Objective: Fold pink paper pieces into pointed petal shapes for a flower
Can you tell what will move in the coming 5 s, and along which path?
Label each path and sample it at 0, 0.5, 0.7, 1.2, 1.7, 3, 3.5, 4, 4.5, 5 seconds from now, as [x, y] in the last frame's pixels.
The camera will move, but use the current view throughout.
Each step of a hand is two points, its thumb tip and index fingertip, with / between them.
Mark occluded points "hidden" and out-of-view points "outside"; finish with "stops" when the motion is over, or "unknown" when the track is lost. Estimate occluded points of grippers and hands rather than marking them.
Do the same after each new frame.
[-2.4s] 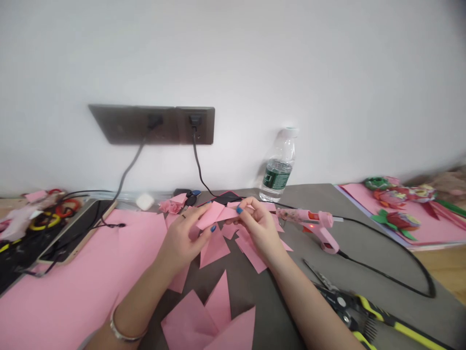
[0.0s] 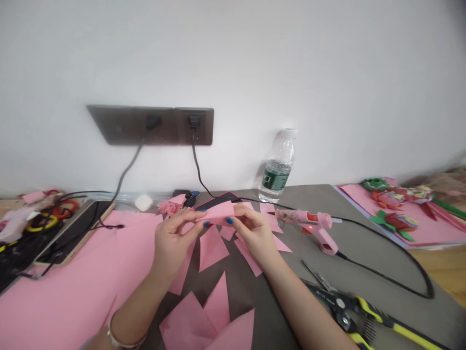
pink paper square: [218, 214] [216, 223] [216, 223] [219, 225] [220, 228] [220, 231] [221, 229] [219, 240] [222, 237] [221, 230]
left hand: [204, 220]/[205, 214] [211, 224]/[217, 219] [211, 225]/[217, 221] [209, 226]/[218, 225] [212, 229]/[213, 220] [209, 226]/[216, 229] [203, 225]/[209, 226] [212, 230]/[214, 242] [205, 233]/[211, 240] [201, 227]/[204, 240]
right hand: [228, 216]/[230, 224] [223, 222]/[224, 228] [223, 222]/[223, 225] [221, 222]/[224, 217] [226, 216]/[229, 219] [220, 221]/[221, 224] [235, 219]/[235, 220] [218, 225]/[216, 231] [229, 218]/[225, 222] [232, 215]/[234, 229]

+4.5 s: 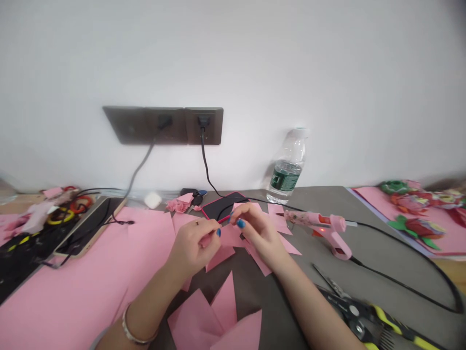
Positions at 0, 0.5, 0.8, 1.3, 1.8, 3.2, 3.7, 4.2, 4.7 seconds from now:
pink paper square: [229, 236] [229, 229] [247, 217] [228, 218] [231, 212] [226, 242] [230, 271] [236, 275] [226, 249]
left hand: [213, 231]/[219, 239] [209, 225]/[212, 238] [196, 214]/[204, 223] [211, 219]/[218, 219] [211, 217]/[213, 215] [223, 227]/[214, 244] [230, 245]/[212, 257] [229, 249]/[219, 264] [225, 231]/[219, 242]
right hand: [237, 217]/[233, 221] [241, 214]/[242, 228] [260, 200]/[260, 212] [234, 214]/[237, 217] [234, 215]/[240, 220] [227, 231]/[231, 242] [228, 244]/[240, 261] [232, 247]/[242, 262] [232, 229]/[243, 238]

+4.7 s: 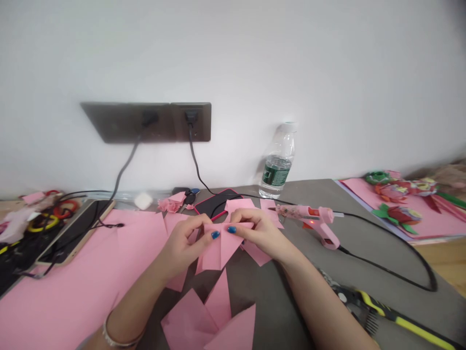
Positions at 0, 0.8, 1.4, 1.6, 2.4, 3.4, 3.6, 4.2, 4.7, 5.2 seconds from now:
pink paper square: [218, 247] [215, 217] [216, 215] [216, 214] [219, 221] [221, 223] [220, 223] [221, 226] [226, 212] [210, 227]
left hand: [216, 229]/[211, 241] [206, 219]/[202, 228] [202, 213]/[202, 199] [205, 215]/[205, 204] [207, 220]/[212, 225] [202, 222]/[211, 227] [202, 223]/[210, 229] [204, 221]/[202, 230] [195, 213]/[197, 221] [207, 219]/[203, 225]
right hand: [224, 226]/[235, 235] [233, 208]/[229, 194] [227, 214]/[228, 207] [225, 215]/[228, 212] [228, 216]/[226, 214] [233, 216]/[235, 222] [233, 216]/[237, 223] [231, 217]/[233, 224] [243, 203]/[244, 209] [225, 224]/[223, 214]

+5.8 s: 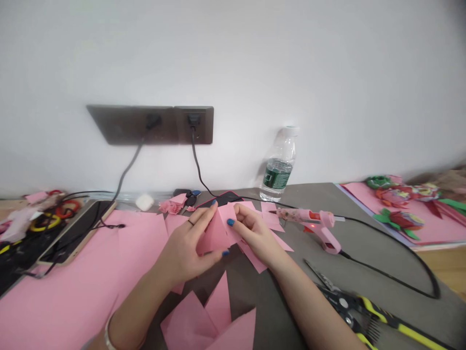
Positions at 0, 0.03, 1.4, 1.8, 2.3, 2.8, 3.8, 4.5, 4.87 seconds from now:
pink paper square: [218, 229] [218, 229] [216, 256] [215, 272] [216, 267] [216, 267] [215, 255] [211, 263] [211, 264]
left hand: [224, 246]/[219, 203] [225, 249]/[219, 202] [215, 233]/[215, 243] [217, 243]/[208, 258] [217, 239]/[209, 255] [212, 249]/[211, 254] [213, 237]/[201, 250] [215, 252]/[218, 254] [217, 246]/[218, 254]
right hand: [227, 219]/[234, 225] [227, 219]/[234, 225] [220, 229]/[223, 231] [217, 236]/[225, 249] [217, 230]/[225, 245] [217, 230]/[226, 243] [216, 221]/[222, 239] [214, 231]/[227, 247] [218, 223]/[232, 241]

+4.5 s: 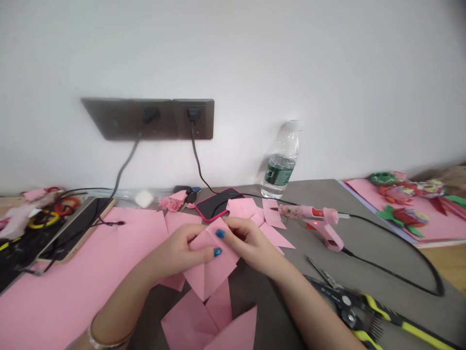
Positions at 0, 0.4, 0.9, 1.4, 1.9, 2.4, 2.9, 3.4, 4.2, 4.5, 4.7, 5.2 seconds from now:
pink paper square: [211, 261] [211, 261] [209, 253] [205, 247] [194, 221] [222, 286] [230, 322] [230, 322] [230, 322] [232, 317] [249, 293] [213, 310]
small pink paper strip: hidden hidden [223, 218] [240, 209] [232, 210] [233, 206] [233, 208] [225, 221] [226, 221] hidden hidden hidden
pink paper square: hidden hidden hidden hidden [205, 254] [205, 254] [205, 254] [205, 254] [205, 254] [187, 317] [189, 319] [181, 309]
pink paper square: [187, 321] [187, 321] [187, 321] [187, 321] [187, 321] [187, 321] [187, 321] [187, 321] [187, 321] [187, 321] [187, 321] outside
left hand: [216, 249]/[218, 252] [217, 243]/[219, 251] [216, 235]/[220, 241] [210, 229]/[211, 242] [195, 206]/[199, 214] [225, 284]/[228, 264] [213, 310]/[237, 291] [211, 247]/[209, 253] outside outside outside [177, 329]/[170, 279]
right hand: [215, 228]/[228, 245] [219, 221]/[232, 239] [218, 229]/[215, 237] [236, 217]/[237, 230] [228, 212]/[227, 214] [240, 206]/[232, 203] [240, 206]/[233, 205] [222, 228]/[218, 219] [236, 235]/[218, 226] [241, 319]/[232, 292] [270, 301]/[272, 306] [219, 318]/[235, 320]

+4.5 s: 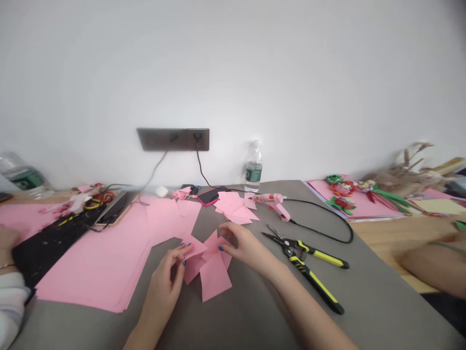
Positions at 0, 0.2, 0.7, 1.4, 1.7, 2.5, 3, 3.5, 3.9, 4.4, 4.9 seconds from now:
pink paper square: [219, 249] [230, 239] [208, 238] [203, 243] [201, 249] [203, 236] [196, 236] [190, 226] [197, 228] stops
pink paper square: [193, 247] [194, 251] [189, 255] [190, 235] hidden hidden hidden hidden hidden hidden hidden
pink paper square: [211, 241] [211, 241] [211, 241] [211, 241] [211, 241] [211, 241] [211, 241] [219, 244] [232, 240] [212, 232] [199, 228]
left hand: [183, 262]/[185, 263] [187, 269]/[193, 268] [186, 259]/[182, 235] [200, 242]/[204, 229] [197, 232]/[208, 234] [198, 228]/[207, 228] [184, 221]/[199, 221] [187, 223]/[187, 220] [195, 229]/[192, 220] [198, 233]/[196, 216] [192, 223]/[199, 218]
right hand: [223, 246]/[219, 233] [240, 239]/[241, 240] [210, 233]/[219, 242] [203, 235]/[209, 233] [199, 236]/[206, 235] [205, 223]/[206, 224] [198, 229]/[195, 226] [218, 250]/[222, 240] [229, 235]/[226, 231] [209, 226]/[211, 222] [199, 221]/[207, 227]

